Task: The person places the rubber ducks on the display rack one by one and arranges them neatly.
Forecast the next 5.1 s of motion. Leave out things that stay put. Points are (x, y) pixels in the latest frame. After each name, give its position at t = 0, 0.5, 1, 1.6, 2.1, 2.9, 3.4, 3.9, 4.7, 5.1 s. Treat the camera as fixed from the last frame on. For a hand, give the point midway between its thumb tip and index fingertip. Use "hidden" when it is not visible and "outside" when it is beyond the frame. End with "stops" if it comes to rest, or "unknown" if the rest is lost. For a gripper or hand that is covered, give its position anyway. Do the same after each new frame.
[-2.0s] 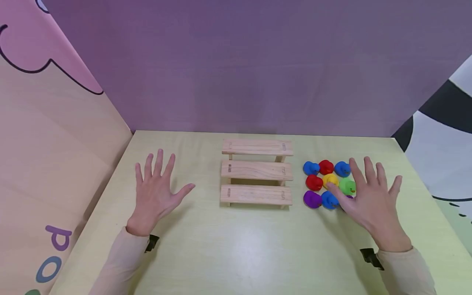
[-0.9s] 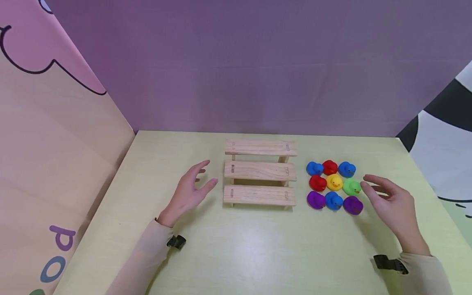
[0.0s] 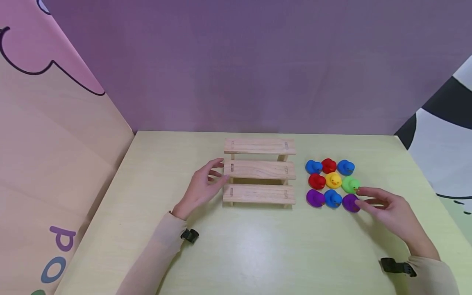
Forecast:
purple rubber duck: (351, 203) (351, 203) (351, 204) (351, 203) (351, 202) (350, 194) (346, 186) (334, 178) (312, 165) (303, 160)
right hand: (360, 194) (359, 196) (358, 199) (358, 202) (359, 200) (360, 191) (358, 183) (346, 176) (324, 163) (314, 158)

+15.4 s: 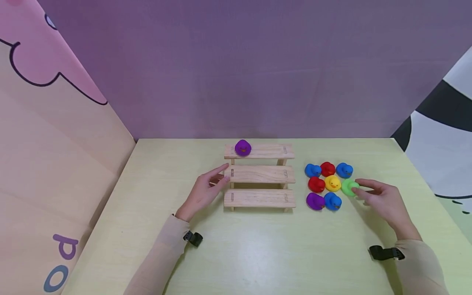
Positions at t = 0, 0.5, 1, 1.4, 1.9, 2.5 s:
green rubber duck: (350, 188) (353, 183) (350, 178) (344, 173) (337, 169) (328, 164)
right hand: (358, 183) (361, 178) (358, 173) (353, 169) (347, 164) (338, 160)

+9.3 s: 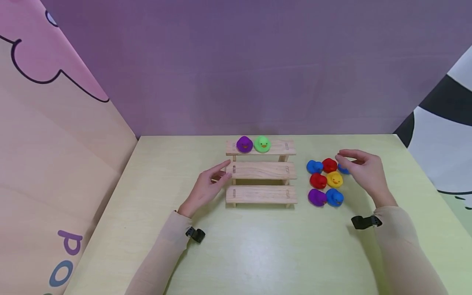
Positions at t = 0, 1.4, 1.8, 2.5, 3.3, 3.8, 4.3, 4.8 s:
blue rubber duck: (344, 169) (346, 166) (347, 167) (348, 162) (338, 158) (331, 154) (321, 150) (311, 147)
right hand: (344, 154) (354, 162) (356, 161) (356, 156) (347, 154) (342, 150) (331, 145) (321, 143)

